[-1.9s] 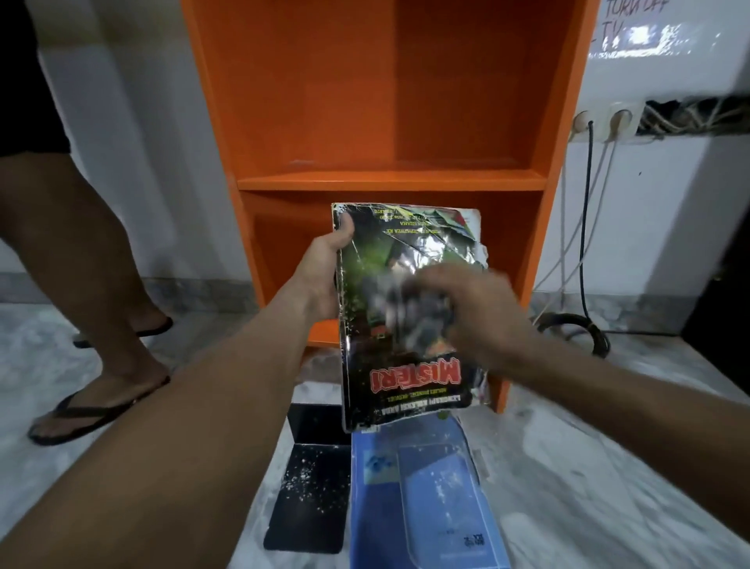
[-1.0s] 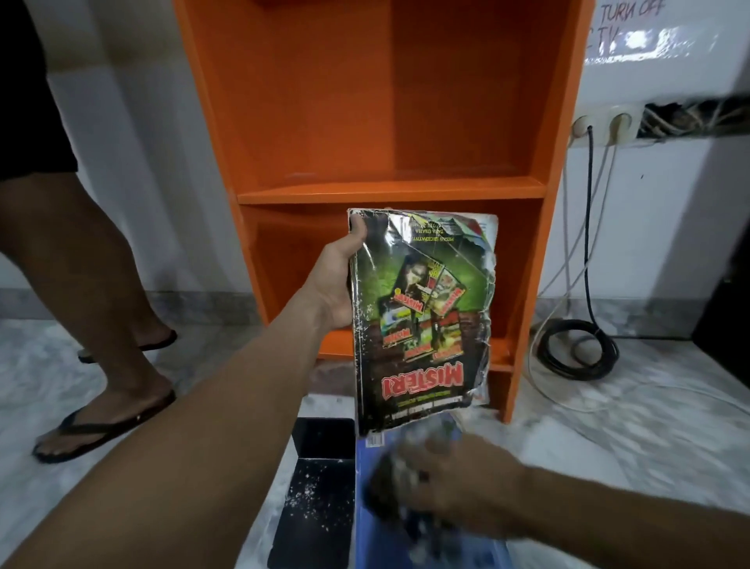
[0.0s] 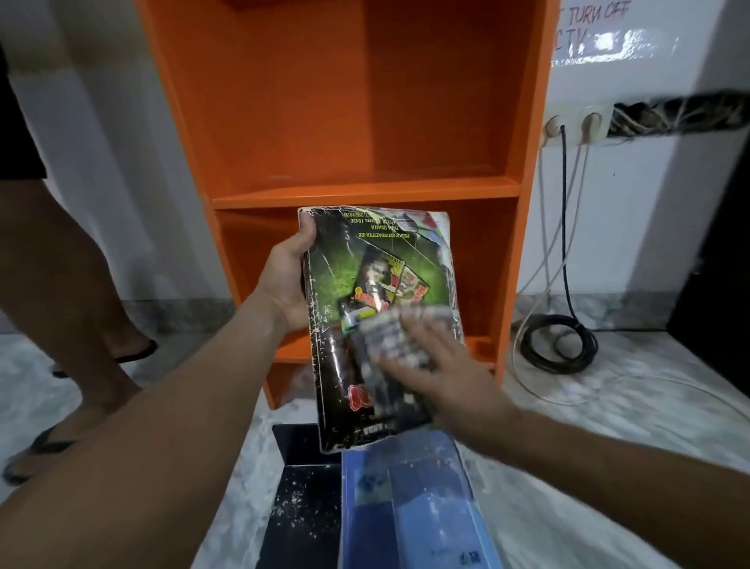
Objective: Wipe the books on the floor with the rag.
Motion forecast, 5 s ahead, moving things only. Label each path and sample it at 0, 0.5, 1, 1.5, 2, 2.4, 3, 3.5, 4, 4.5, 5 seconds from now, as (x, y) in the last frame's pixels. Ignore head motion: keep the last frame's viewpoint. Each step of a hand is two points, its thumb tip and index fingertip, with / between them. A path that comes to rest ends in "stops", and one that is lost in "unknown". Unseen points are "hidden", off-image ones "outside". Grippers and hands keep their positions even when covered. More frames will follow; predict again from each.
Misteri magazine: (382, 323) (386, 270) (379, 298) (388, 301) (352, 291) (375, 276) (392, 284) (402, 290) (408, 283) (370, 282) (352, 285)
dark plaid rag: (396, 364) (346, 314) (446, 266) (478, 202) (473, 255) (441, 456) (437, 452) (408, 473) (374, 360) (408, 516) (411, 507)
left hand: (314, 213)/(360, 238) (331, 198)/(360, 231) (322, 227)/(328, 257) (337, 238)/(331, 241) (302, 236)/(305, 235) (322, 220)/(324, 219) (348, 225)/(349, 225) (359, 194)/(355, 223) (341, 203)/(375, 231) (290, 195)/(301, 211) (276, 205)/(291, 223)
right hand: (404, 403)/(368, 354) (340, 365)/(357, 269) (408, 311)/(413, 281) (448, 228)/(444, 204) (463, 291)/(466, 216) (429, 442)/(404, 414) (432, 437)/(396, 411) (416, 469)/(374, 444) (385, 400)/(350, 345) (410, 477)/(400, 477) (375, 445)/(387, 413)

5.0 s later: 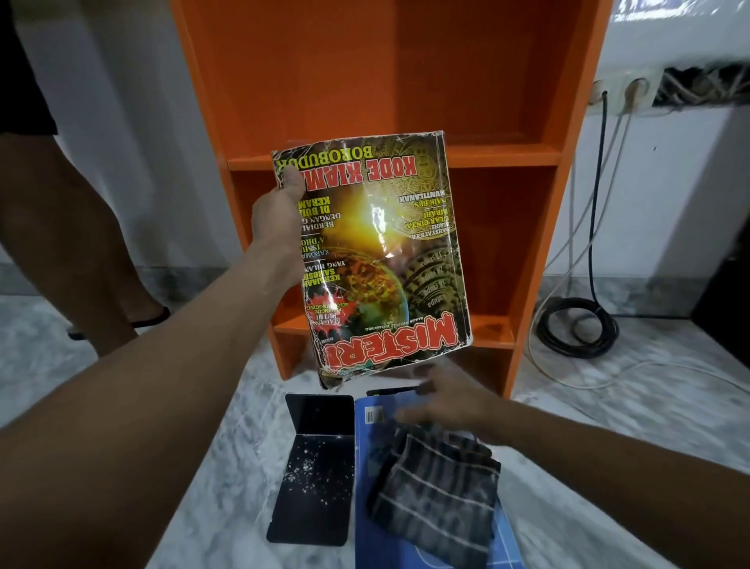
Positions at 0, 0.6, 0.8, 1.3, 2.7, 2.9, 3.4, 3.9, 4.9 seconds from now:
Misteri magazine: (375, 255) (395, 230) (417, 246) (356, 186) (263, 36) (252, 42) (244, 50) (238, 47) (257, 126)
left hand: (298, 165)/(313, 185) (305, 256)/(267, 230) (361, 282)/(362, 255) (308, 214)/(308, 203) (219, 86)/(225, 81) (216, 83)/(218, 81) (222, 80)/(218, 94) (220, 84)/(217, 92) (202, 123)/(201, 139)
right hand: (393, 419)/(405, 388) (455, 178)/(450, 169) (409, 170)/(392, 154) (413, 218)/(438, 194) (316, 83)/(315, 85) (279, 119)/(287, 104) (268, 133)/(282, 95) (261, 137)/(268, 107) (255, 157)/(264, 136)

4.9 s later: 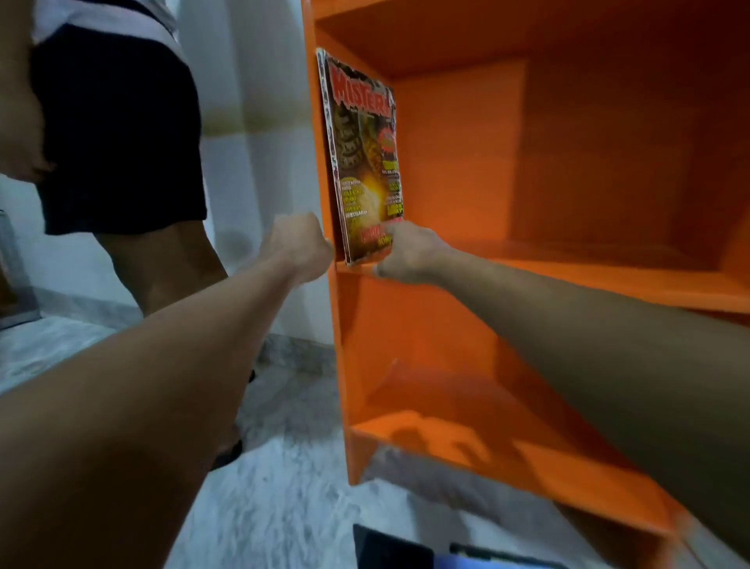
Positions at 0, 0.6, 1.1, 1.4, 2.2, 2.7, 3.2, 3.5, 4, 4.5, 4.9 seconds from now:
dark plaid rag: outside outside outside outside (637, 434) outside outside (521, 473) (492, 418) (501, 484) outside
blue math textbook: (480, 563) (480, 563) outside outside outside outside (469, 556) outside (453, 568) (456, 545) (461, 542)
left hand: (321, 236)/(318, 250) (465, 455)/(461, 466) outside outside (509, 456)/(513, 481) (463, 386)/(475, 411) (463, 374)/(482, 403) (465, 364)/(499, 394) (436, 364)/(477, 389) (435, 353)/(471, 365) (444, 356)/(471, 357)
right hand: (366, 270)/(376, 247) (518, 568)/(540, 505) outside outside (650, 460)/(647, 445) outside/(623, 550) outside (534, 502)/(497, 446) (518, 448)/(499, 385) (520, 518)/(506, 440) outside

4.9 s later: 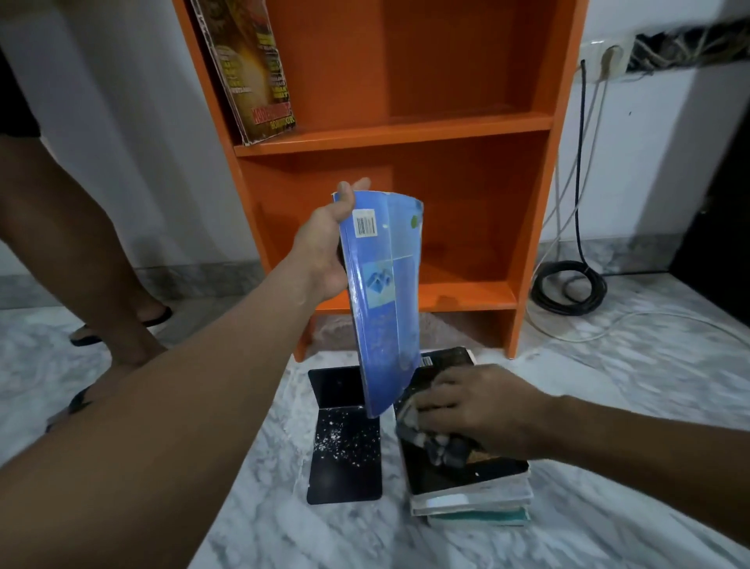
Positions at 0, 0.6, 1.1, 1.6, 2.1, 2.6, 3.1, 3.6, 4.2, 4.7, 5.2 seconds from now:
dark plaid rag: (434, 436) (424, 413) (413, 264) (523, 247) (487, 173) (509, 106) (460, 257) (423, 379) (411, 389) (463, 440) (446, 390)
blue math textbook: (384, 296) (382, 285) (392, 259) (416, 280) (409, 276) (403, 266) (399, 261) (397, 253) (390, 256) (385, 254) (375, 253)
left hand: (351, 185)/(372, 189) (336, 174)/(347, 197) (368, 187)/(366, 166) (336, 202)/(360, 213) (356, 185)/(364, 187) (351, 172)/(363, 170) (348, 170)/(359, 178) (343, 161)/(365, 165) (329, 160)/(360, 170) (326, 159)/(354, 178) (323, 151)/(362, 167)
right hand: (439, 432)/(417, 421) (442, 412)/(403, 386) (398, 305)/(403, 237) (473, 288)/(466, 282) (487, 184)/(485, 149) (508, 127)/(512, 55) (468, 271)/(447, 209) (433, 376)/(402, 353) (422, 389)/(396, 356) (457, 413)/(416, 402) (447, 420)/(412, 383)

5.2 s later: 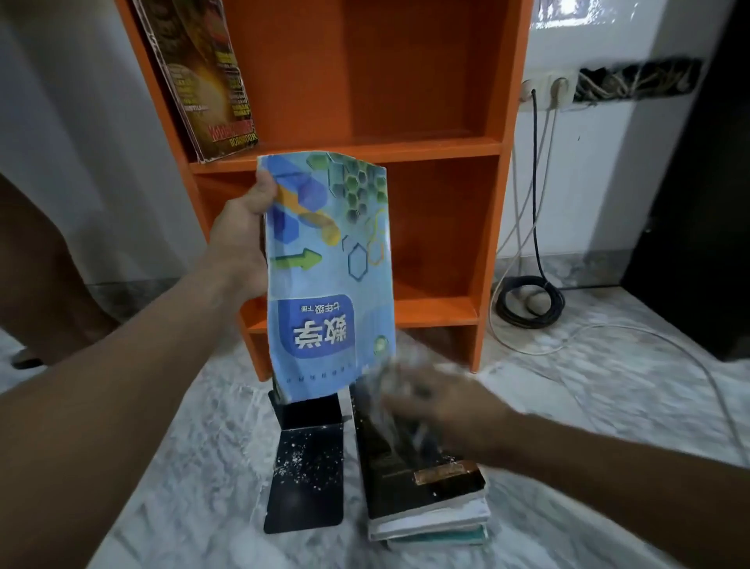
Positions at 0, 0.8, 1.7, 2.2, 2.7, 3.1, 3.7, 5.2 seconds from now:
dark plaid rag: (401, 411) (421, 439) stops
blue math textbook: (328, 273) (320, 271) (353, 280) (303, 223) (247, 54) (247, 44) (212, 75) (192, 44)
left hand: (273, 173)/(314, 190) (227, 193)/(258, 206) (323, 268)/(328, 258) (251, 218)/(248, 201) (205, 111)/(197, 108) (218, 94)/(200, 99) (209, 99)/(198, 105) (201, 142)/(180, 160)
right hand: (400, 441)/(366, 405) (370, 344)/(368, 341) (363, 216)/(367, 154) (334, 224)/(334, 211) (268, 45)/(287, 52) (268, 32)/(285, 35) (233, 57)/(247, 68) (251, 135)/(251, 121)

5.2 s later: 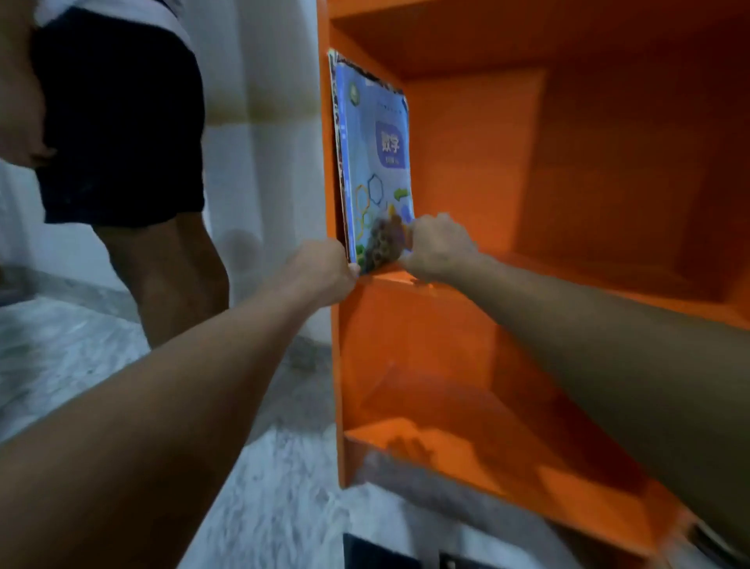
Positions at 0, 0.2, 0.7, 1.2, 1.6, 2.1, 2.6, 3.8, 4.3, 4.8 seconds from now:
blue math textbook: (375, 167) (387, 240) stops
black Cyber Law book: (469, 562) (469, 562) (469, 562) outside outside outside outside outside outside outside
left hand: (356, 261)/(332, 274) (382, 325)/(362, 328) (467, 543)/(471, 554) outside outside outside (529, 465)/(531, 478) (472, 399)/(497, 419) (474, 383)/(507, 406) (486, 383)/(518, 417)
right hand: (407, 258)/(409, 240) (454, 305)/(460, 285) outside outside outside outside outside outside outside outside

